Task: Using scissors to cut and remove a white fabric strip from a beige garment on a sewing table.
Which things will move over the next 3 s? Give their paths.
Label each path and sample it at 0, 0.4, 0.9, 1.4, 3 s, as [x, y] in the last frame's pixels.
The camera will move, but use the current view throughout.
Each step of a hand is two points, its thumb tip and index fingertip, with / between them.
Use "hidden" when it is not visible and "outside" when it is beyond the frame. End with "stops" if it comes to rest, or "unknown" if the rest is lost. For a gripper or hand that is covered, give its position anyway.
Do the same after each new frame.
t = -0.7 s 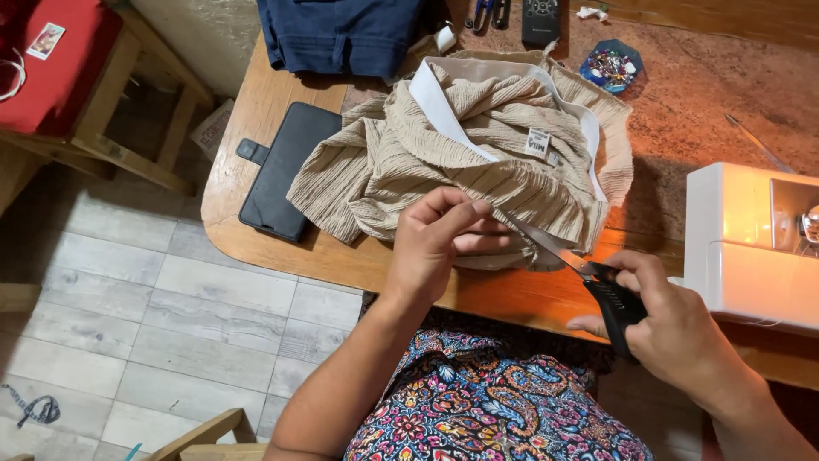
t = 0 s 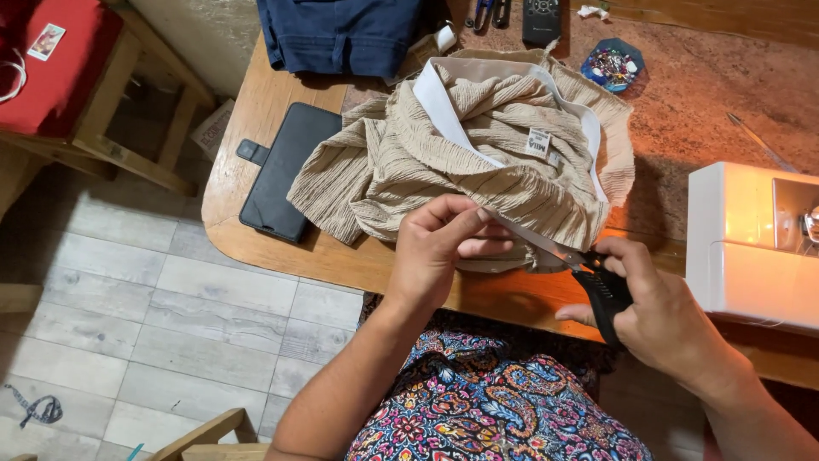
black-handled scissors: [589, 275] [593, 277] [591, 274] [590, 274] outside
beige crinkled garment: [467, 160] [469, 161] [470, 163] [470, 164] [571, 94]
left hand: [487, 213]/[484, 218] [491, 214]/[485, 219] [497, 217]/[489, 219] [501, 219]/[491, 222] [506, 35]/outside
right hand: [566, 323]/[598, 245] [571, 333]/[602, 252] [569, 326]/[602, 250] [568, 329]/[599, 252] [788, 287]/[782, 252]

